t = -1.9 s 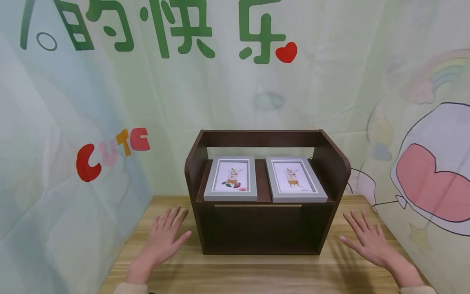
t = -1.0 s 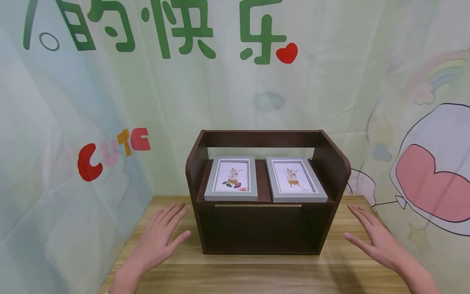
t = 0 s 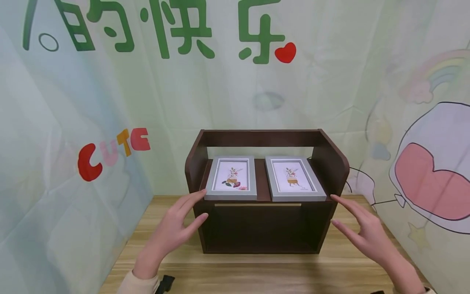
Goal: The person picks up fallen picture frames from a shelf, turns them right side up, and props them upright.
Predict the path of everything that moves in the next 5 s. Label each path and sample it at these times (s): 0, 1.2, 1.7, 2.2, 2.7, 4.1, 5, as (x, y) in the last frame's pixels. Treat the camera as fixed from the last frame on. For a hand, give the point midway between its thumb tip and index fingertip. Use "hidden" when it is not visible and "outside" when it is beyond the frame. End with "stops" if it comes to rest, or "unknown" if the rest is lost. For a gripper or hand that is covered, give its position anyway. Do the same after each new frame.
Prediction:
gray picture frame with plant and dark leaves print: (232, 178) (232, 178) (232, 178) (233, 178) (233, 177) (235, 170) (237, 162)
left hand: (199, 203) (218, 175) (215, 169) (212, 169) (210, 171) (205, 166) (206, 162)
right hand: (323, 208) (270, 178) (254, 171) (243, 172) (242, 173) (248, 170) (251, 166)

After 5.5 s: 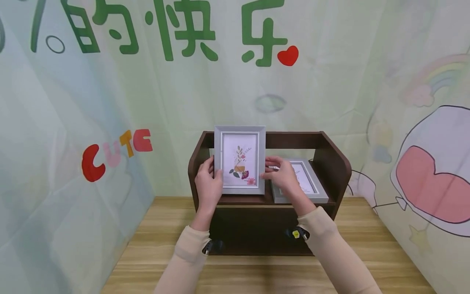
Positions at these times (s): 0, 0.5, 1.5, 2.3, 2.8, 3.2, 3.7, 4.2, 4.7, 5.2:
gray picture frame with plant and dark leaves print: (239, 160) (240, 159) (240, 158) (244, 157) (244, 157) (245, 157) (245, 157) (247, 156) stops
left hand: (209, 162) (210, 163) (211, 164) (216, 166) (219, 170) (222, 171) (226, 173) (230, 174) (234, 176) (236, 177)
right hand: (253, 166) (254, 165) (255, 164) (259, 157) (263, 153) (263, 150) (260, 147) (257, 143) (251, 136) (243, 135)

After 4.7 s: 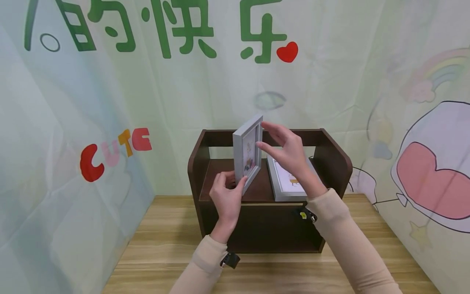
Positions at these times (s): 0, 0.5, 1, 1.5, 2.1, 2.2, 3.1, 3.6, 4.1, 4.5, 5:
left hand: (234, 175) (236, 176) (239, 177) (244, 180) (247, 181) (246, 181) (238, 180) (236, 180) (229, 179) (224, 177) (217, 176)
right hand: (251, 135) (242, 134) (242, 137) (240, 138) (242, 137) (242, 137) (241, 138) (240, 138) (238, 138) (235, 139) (231, 140)

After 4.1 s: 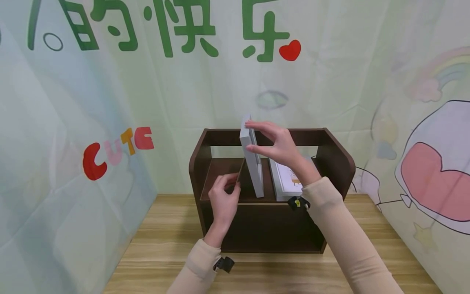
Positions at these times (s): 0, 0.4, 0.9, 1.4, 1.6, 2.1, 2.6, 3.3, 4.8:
gray picture frame with plant and dark leaves print: (253, 158) (252, 158) (249, 158) (247, 159) (247, 159) (245, 159) (245, 159) (245, 157) (242, 155)
left hand: (231, 178) (225, 177) (219, 175) (215, 175) (215, 175) (215, 175) (215, 176) (222, 171) (233, 169)
right hand: (239, 138) (237, 139) (232, 139) (227, 140) (227, 140) (224, 141) (225, 141) (240, 133) (241, 142)

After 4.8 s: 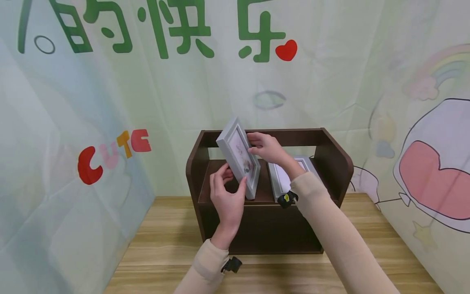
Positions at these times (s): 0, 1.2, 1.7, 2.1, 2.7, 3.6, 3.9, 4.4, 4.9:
left hand: (230, 171) (211, 164) (210, 162) (209, 160) (209, 159) (208, 160) (223, 160) (257, 171) (265, 183)
right hand: (239, 143) (250, 147) (253, 153) (254, 158) (253, 161) (252, 162) (269, 162) (296, 167) (301, 172)

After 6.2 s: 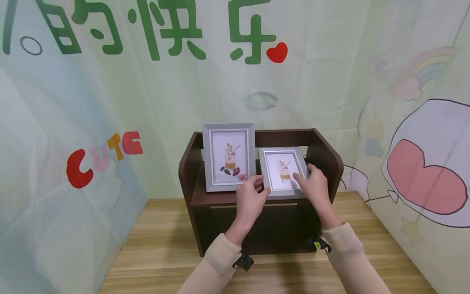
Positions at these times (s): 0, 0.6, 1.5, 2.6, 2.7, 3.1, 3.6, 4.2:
gray picture frame with orange planter print: (285, 172) (285, 168) (288, 161) (288, 161) (289, 160) (289, 159) stops
left hand: (258, 181) (259, 180) (259, 178) (255, 173) (255, 172) (255, 171) (256, 168) (258, 168)
right hand: (293, 168) (295, 166) (300, 162) (300, 163) (300, 164) (300, 162) stops

